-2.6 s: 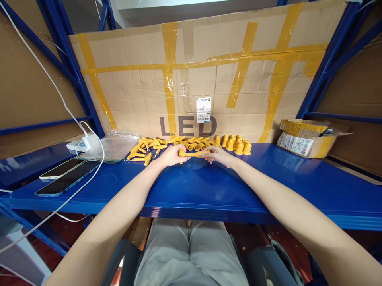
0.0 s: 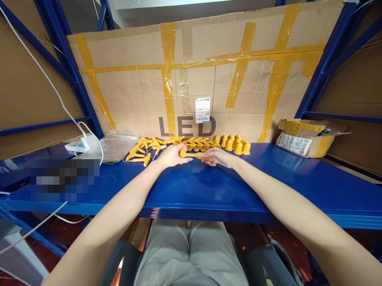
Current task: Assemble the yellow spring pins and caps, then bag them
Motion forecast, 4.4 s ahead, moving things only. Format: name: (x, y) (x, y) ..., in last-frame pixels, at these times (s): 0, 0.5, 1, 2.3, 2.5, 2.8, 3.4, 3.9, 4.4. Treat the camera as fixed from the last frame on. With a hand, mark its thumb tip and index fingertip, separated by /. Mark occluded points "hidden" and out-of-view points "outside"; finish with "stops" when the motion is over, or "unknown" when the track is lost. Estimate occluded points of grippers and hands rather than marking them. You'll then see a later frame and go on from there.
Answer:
yellow spring pin with cap fitted: (195, 155) (195, 155) (196, 151) (216, 129) (215, 131) (209, 139) stops
left hand: (192, 159)/(185, 152) (193, 159)/(187, 152) (189, 155)/(186, 141) (185, 161)/(180, 162) stops
right hand: (199, 157)/(202, 161) (199, 152)/(201, 158) (204, 148)/(201, 148) (217, 134)/(215, 129) (218, 139)/(214, 133) (212, 145)/(210, 136) (222, 138)/(220, 129) (231, 146)/(228, 145) (224, 152)/(226, 149)

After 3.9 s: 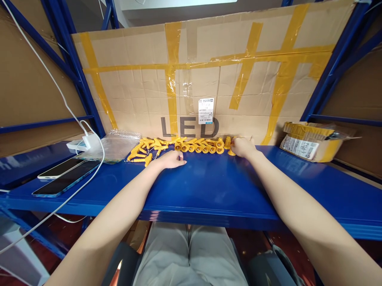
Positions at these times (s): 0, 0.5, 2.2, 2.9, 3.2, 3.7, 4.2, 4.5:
yellow T-handled spring pin: hidden hidden (147, 148) (183, 160) (184, 160) (185, 160) stops
yellow plastic cap: (232, 152) (230, 155) (230, 151) (227, 152) (219, 154) (209, 158) (204, 157) (204, 157)
left hand: (187, 162)/(182, 163) (187, 162)/(182, 163) (158, 157)/(157, 151) (184, 158)/(184, 154) (183, 162)/(182, 159) (184, 162)/(183, 160) (184, 163)/(185, 158) (183, 161)/(183, 160)
right hand: (234, 148)/(231, 147) (226, 154)/(228, 151) (225, 157)/(229, 157) (222, 159)/(227, 158) (221, 159)/(218, 154) (212, 161)/(205, 157) (205, 160)/(202, 156) (203, 160)/(201, 157)

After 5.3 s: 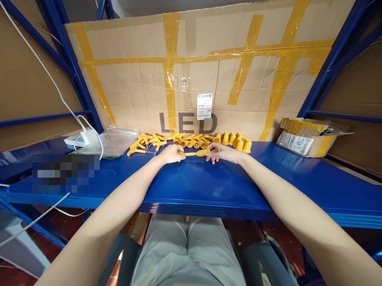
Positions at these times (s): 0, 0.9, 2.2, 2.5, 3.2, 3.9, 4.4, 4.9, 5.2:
left hand: (183, 157)/(183, 157) (183, 156)/(184, 155) (183, 155)/(183, 153) (183, 157)/(183, 154) (183, 157)/(183, 153) (187, 156)/(181, 154) (189, 156)/(183, 154) (192, 159)/(185, 154) (192, 158)/(187, 151)
right hand: (203, 155)/(206, 152) (204, 154)/(205, 153) (204, 147)/(206, 159) (204, 155)/(207, 155) (203, 146)/(211, 156) (201, 157)/(201, 148) stops

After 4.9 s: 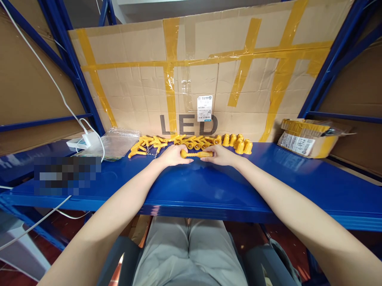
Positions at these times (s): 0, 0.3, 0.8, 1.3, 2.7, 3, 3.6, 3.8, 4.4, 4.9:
yellow T-handled spring pin: (187, 154) (189, 154) (189, 154) (187, 155) (190, 154) (190, 155) (190, 154) (190, 155) (190, 154) (204, 137)
yellow plastic cap: (205, 154) (207, 154) (208, 155) (205, 155) (208, 158) (208, 157) (208, 157) (208, 157) (209, 157) (218, 142)
right hand: (200, 160)/(205, 160) (202, 160)/(204, 161) (202, 156)/(205, 161) (199, 160)/(207, 161) (200, 154)/(200, 160) (200, 153)/(200, 161) (201, 152)/(201, 158) (201, 152)/(201, 159) (202, 152)/(201, 158) (214, 138)/(213, 137)

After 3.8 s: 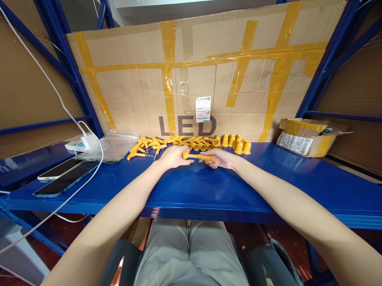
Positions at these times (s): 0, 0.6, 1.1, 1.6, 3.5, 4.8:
yellow T-handled spring pin: (189, 156) (189, 155) (203, 137) (186, 136) (187, 137) hidden
yellow plastic cap: (207, 158) (208, 157) (217, 142) (197, 132) hidden hidden
right hand: (200, 153)/(200, 160) (201, 153)/(200, 159) (213, 139)/(212, 137) (197, 136)/(195, 132) unknown

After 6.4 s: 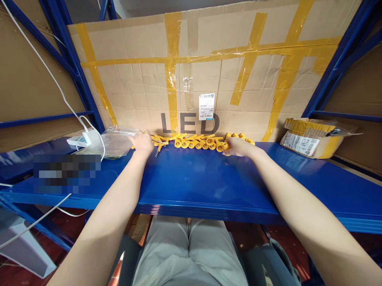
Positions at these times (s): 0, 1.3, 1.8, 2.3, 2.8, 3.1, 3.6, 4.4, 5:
yellow T-handled spring pin: (136, 145) (185, 154) stops
yellow plastic cap: (226, 146) (202, 153) stops
left hand: (150, 140)/(149, 136) (185, 158)/(183, 156) (184, 157)/(182, 156) (184, 157)/(183, 156) (186, 157)/(184, 156) (186, 157)/(184, 156) (186, 157)/(184, 155) (188, 159)/(184, 155) (192, 158)/(185, 154)
right hand: (223, 155)/(225, 149) (201, 156)/(197, 151) (204, 157)/(206, 151) (202, 154)/(207, 155) (203, 146)/(209, 160) (204, 146)/(208, 157) (204, 145)/(209, 160) (205, 160)/(206, 154) (206, 159)/(206, 152)

